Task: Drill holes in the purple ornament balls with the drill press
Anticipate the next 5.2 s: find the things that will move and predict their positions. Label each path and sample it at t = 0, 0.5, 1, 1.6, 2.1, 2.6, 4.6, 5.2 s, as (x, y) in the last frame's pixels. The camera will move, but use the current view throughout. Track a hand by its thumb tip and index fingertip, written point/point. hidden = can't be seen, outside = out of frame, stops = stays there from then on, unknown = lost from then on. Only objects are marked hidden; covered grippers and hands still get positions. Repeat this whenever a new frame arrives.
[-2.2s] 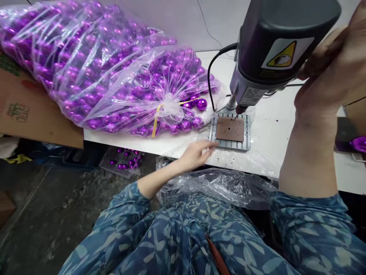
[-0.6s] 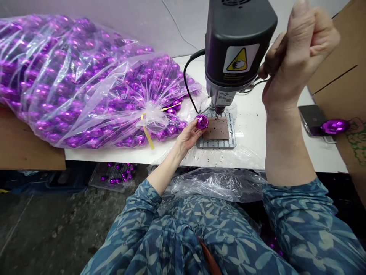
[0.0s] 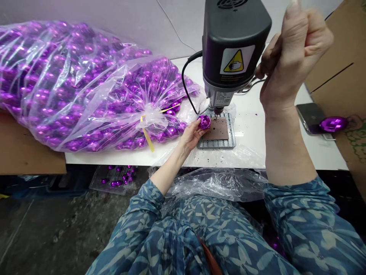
purple ornament ball: (204, 122) (206, 120) (211, 121) (215, 125) (215, 126) (215, 126) hidden hidden
drill press feed lever: (256, 82) (258, 82) (260, 82) (259, 81) (253, 83) (249, 91) (254, 85) (254, 84)
left hand: (200, 119)/(201, 117) (207, 120)/(203, 116) (213, 124)/(208, 116) (219, 132)/(215, 120) (218, 132)/(214, 120) (218, 132)/(214, 120) (185, 116)/(188, 112) (186, 126)/(189, 119)
right hand: (306, 5)/(286, 47) (313, 8)/(286, 48) (313, 16)/(285, 48) (306, 13)/(287, 47) (287, 66)/(268, 98) (271, 96)/(261, 111) outside/(280, 39) unknown

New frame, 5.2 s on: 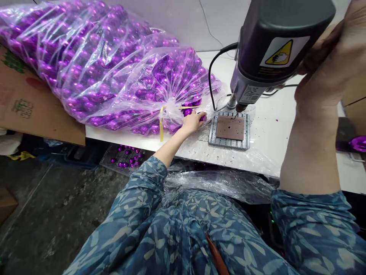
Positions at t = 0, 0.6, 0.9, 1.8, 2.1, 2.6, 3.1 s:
purple ornament ball: (202, 117) (206, 108) (220, 121) (227, 121) (230, 122) (232, 125) (232, 124)
drill press feed lever: (290, 84) (292, 83) (295, 77) (295, 82) (296, 83) (295, 81) (288, 82)
left hand: (201, 121)/(205, 115) (200, 102)/(202, 99) (215, 116)/(215, 113) (229, 122)/(226, 114) (231, 128)/(229, 116) (237, 132)/(233, 120) (235, 132)/(231, 120)

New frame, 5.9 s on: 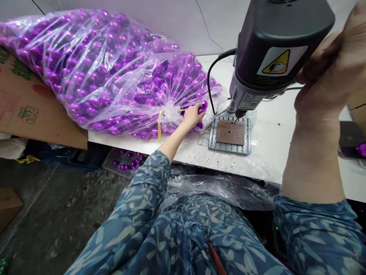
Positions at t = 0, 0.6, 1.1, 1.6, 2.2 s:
purple ornament ball: (201, 108) (211, 119) (225, 124) (231, 128) (232, 129)
left hand: (203, 113)/(203, 109) (208, 110)/(210, 113) (228, 125)/(219, 122) (232, 134)/(228, 123) (235, 136)/(231, 124)
right hand: outside/(333, 57) outside/(344, 47) outside/(342, 48) outside/(351, 47) outside/(340, 57)

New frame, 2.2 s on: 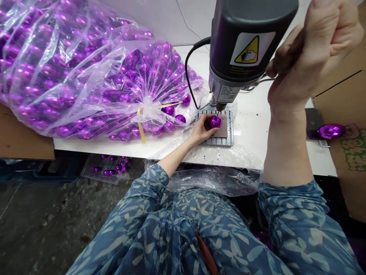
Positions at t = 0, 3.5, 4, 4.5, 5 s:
purple ornament ball: (180, 120) (186, 109) (198, 118) (202, 121) (210, 118)
left hand: (219, 129)/(215, 117) (193, 114)/(189, 107) (191, 110)/(199, 116) (199, 115)/(201, 111) (211, 121)/(207, 113)

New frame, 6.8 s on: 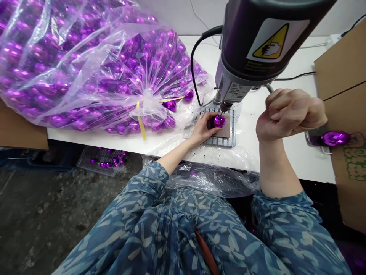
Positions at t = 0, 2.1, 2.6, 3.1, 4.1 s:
drill press feed lever: (269, 87) hidden hidden (274, 64) (284, 70)
open clear plastic bag: (210, 179) (202, 177) (201, 184) (201, 190) (204, 188)
left hand: (222, 128)/(218, 115) (208, 180)/(197, 164) (217, 189)/(213, 192) (235, 222)/(243, 215) (191, 92)/(187, 83)

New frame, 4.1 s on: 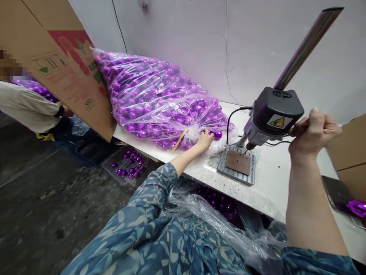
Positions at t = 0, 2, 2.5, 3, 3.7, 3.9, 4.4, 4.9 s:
purple ornament ball: (217, 134) hidden (153, 123) (217, 155) (230, 154) (234, 154) (237, 159) (239, 160)
large tied bag of purple balls: (157, 101) (158, 96) (165, 97) (195, 107) stops
left hand: (224, 133)/(222, 128) (156, 110)/(163, 117) (157, 118)/(152, 116) (220, 145)/(219, 150) (234, 154)/(230, 148) (237, 155)/(234, 149) (237, 165)/(239, 155) (241, 165)/(240, 155)

